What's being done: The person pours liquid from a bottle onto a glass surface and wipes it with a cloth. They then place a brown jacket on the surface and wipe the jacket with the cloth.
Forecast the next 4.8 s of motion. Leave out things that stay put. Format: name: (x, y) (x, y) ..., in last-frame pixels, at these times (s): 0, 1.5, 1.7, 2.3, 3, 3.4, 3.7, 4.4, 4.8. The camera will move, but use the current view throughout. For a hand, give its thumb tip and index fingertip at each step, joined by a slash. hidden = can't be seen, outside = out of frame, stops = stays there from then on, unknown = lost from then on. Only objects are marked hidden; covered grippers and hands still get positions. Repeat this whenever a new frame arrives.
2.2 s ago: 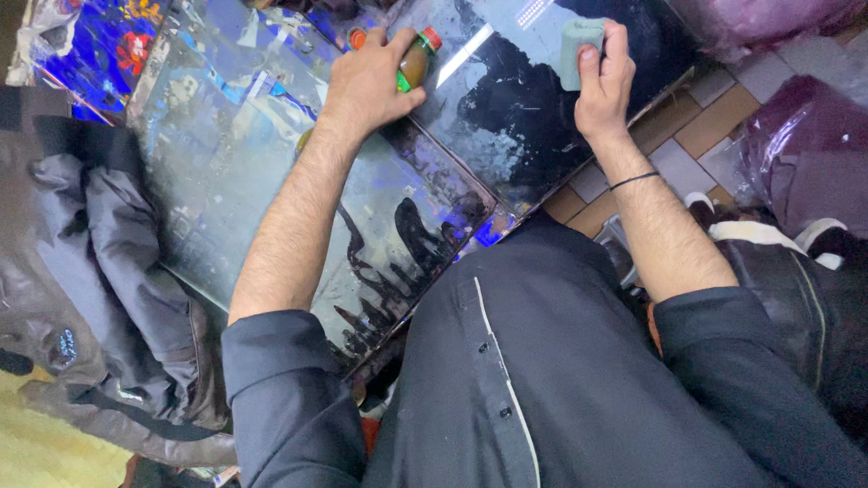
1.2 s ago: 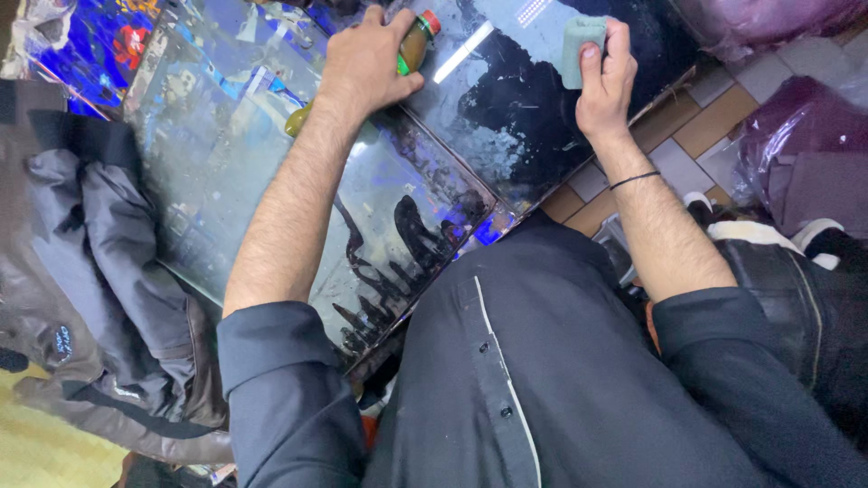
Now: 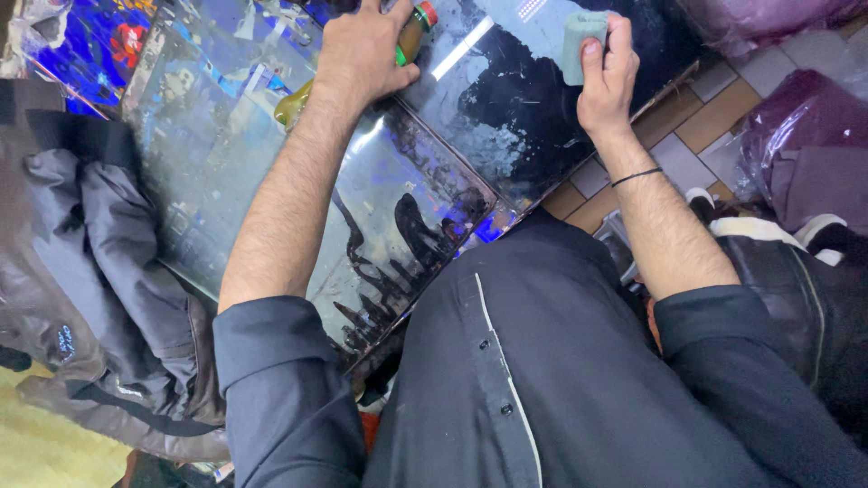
plastic bottle with green label: (355, 62) (352, 60) (353, 61) (355, 56) (353, 54) (350, 54) (361, 63) (381, 74) (379, 68)
pale green cloth: (582, 47) (587, 50) (586, 49) (587, 50) (588, 51) (590, 51) (590, 52) (495, 11) (482, 19)
right hand: (591, 40)/(593, 23) (596, 42)/(598, 27) (596, 42)/(599, 26) (595, 45)/(599, 28) (598, 42)/(602, 25) (599, 45)/(601, 30) (599, 46)/(603, 28) outside outside/(467, 6)

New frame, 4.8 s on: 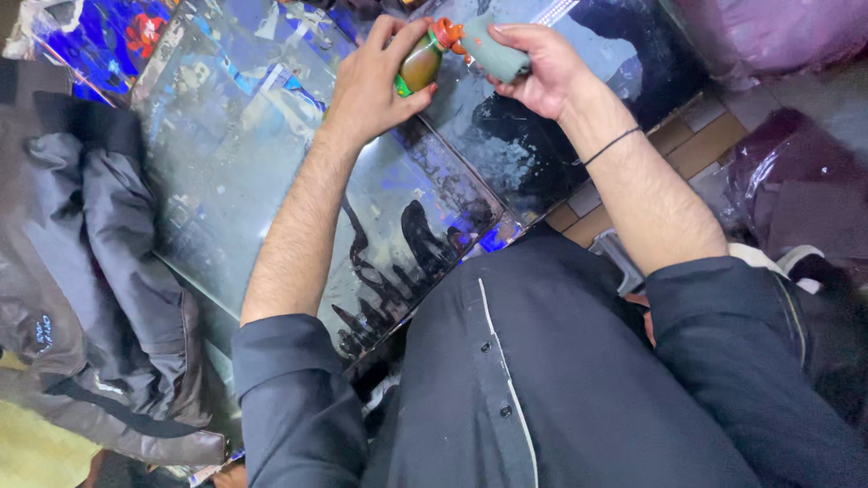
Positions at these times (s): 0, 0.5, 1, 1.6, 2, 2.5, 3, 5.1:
plastic bottle with green label: (396, 84) (313, 79) (331, 117) (352, 163) (350, 184) (360, 193) (366, 195) outside
pale green cloth: (494, 50) (565, 80) (576, 82) outside outside (394, 8) outside (539, 4)
left hand: (431, 92)/(422, 22) (307, 51)/(243, 17) unknown
right hand: (496, 25)/(480, 38) (579, 62)/(563, 53) (589, 68)/(578, 54) outside outside outside outside outside

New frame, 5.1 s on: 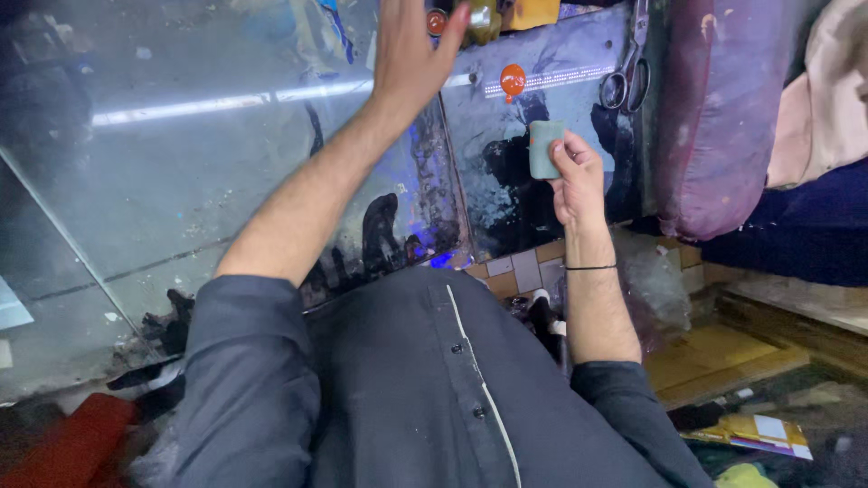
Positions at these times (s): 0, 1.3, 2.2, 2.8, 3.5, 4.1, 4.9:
pale green cloth: (545, 149) (500, 147) (488, 148) (499, 152) (491, 159) (506, 150) (507, 152)
left hand: (448, 44)/outside (186, 110)/(150, 79) (442, 173)/(443, 156) (470, 169)/(476, 162) (480, 156)/(486, 140) (451, 132)/(455, 94) unknown
right hand: (555, 142)/(545, 131) (496, 156)/(508, 140) (506, 151)/(508, 137) (504, 155)/(518, 127) (481, 178)/(494, 140) (496, 161)/(509, 136) (515, 159)/(510, 142)

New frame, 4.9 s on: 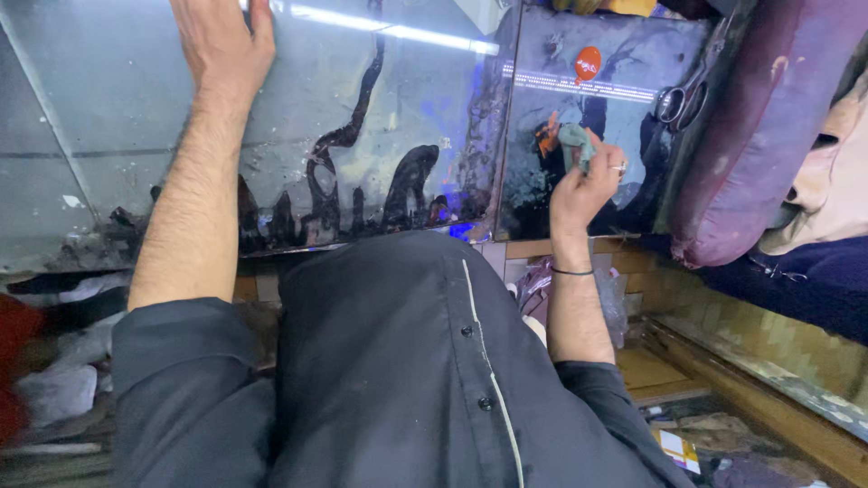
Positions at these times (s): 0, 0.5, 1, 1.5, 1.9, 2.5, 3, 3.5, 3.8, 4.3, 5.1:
pale green cloth: (574, 144) (552, 149) (565, 142) (568, 144) (564, 141) (570, 147) (569, 149) (560, 139) (562, 138) (562, 108) (552, 89)
right hand: (579, 153)/(581, 135) (560, 160)/(569, 131) (573, 157)/(576, 143) (561, 141)/(578, 127) (554, 142)/(571, 127) (554, 146)/(573, 128) (553, 146)/(576, 123) (558, 144)/(572, 125) (570, 140)/(579, 138) (562, 118)/(570, 114) (564, 107)/(566, 94)

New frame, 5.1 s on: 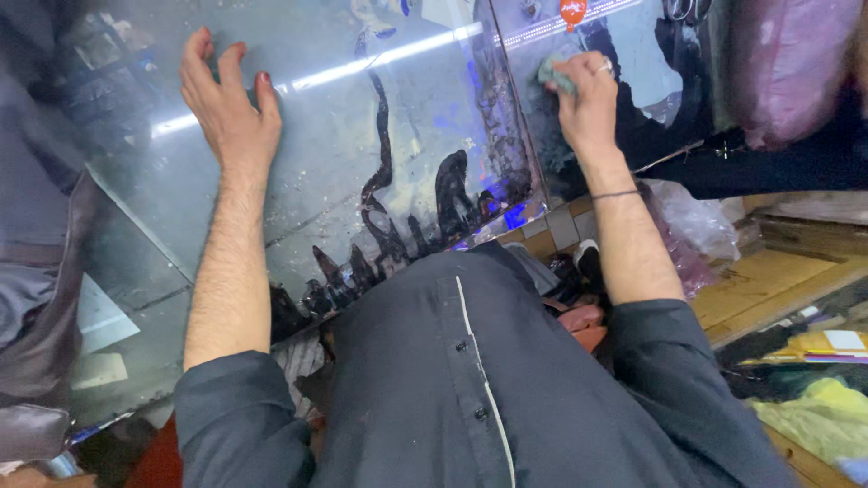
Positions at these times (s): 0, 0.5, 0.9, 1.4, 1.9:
pale green cloth: (555, 75) (598, 110) (623, 90) (580, 113) (621, 39)
left hand: (259, 89)/(243, 57) (261, 96)/(243, 58) (269, 95)/(254, 63) (268, 101)/(244, 67) (262, 106)/(225, 72)
right hand: (574, 84)/(571, 73) (585, 111)/(595, 102) (605, 92)/(617, 86) (589, 116)/(592, 105) (618, 33)/(630, 18)

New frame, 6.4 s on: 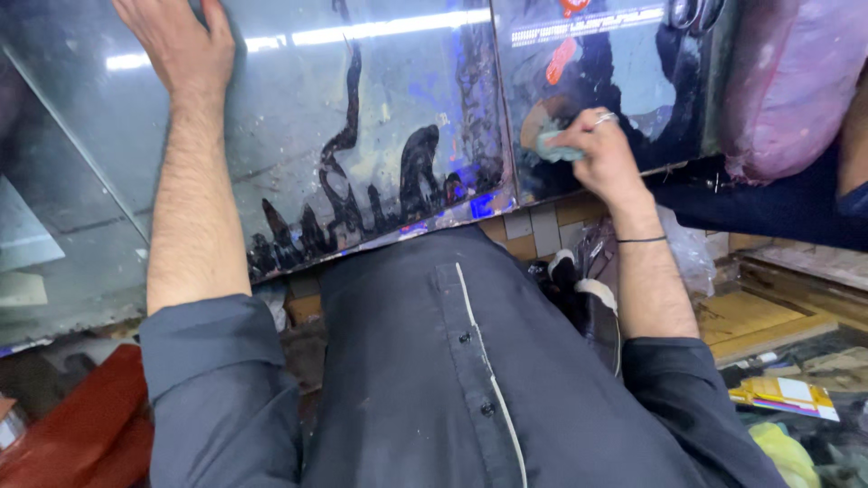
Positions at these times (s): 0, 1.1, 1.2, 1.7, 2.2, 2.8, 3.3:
pale green cloth: (557, 144) (581, 96) (556, 102) (540, 100) (557, 94) (573, 128) (568, 126)
brown leather jacket with gray lining: hidden outside outside outside outside outside (129, 23)
left hand: (203, 5)/outside outside outside outside outside outside (288, 183)/(296, 126)
right hand: (568, 143)/(545, 131) (575, 109)/(582, 100) (566, 107)/(571, 100) (558, 114)/(553, 100) (567, 114)/(564, 99) (576, 128)/(580, 115) (570, 123)/(578, 111)

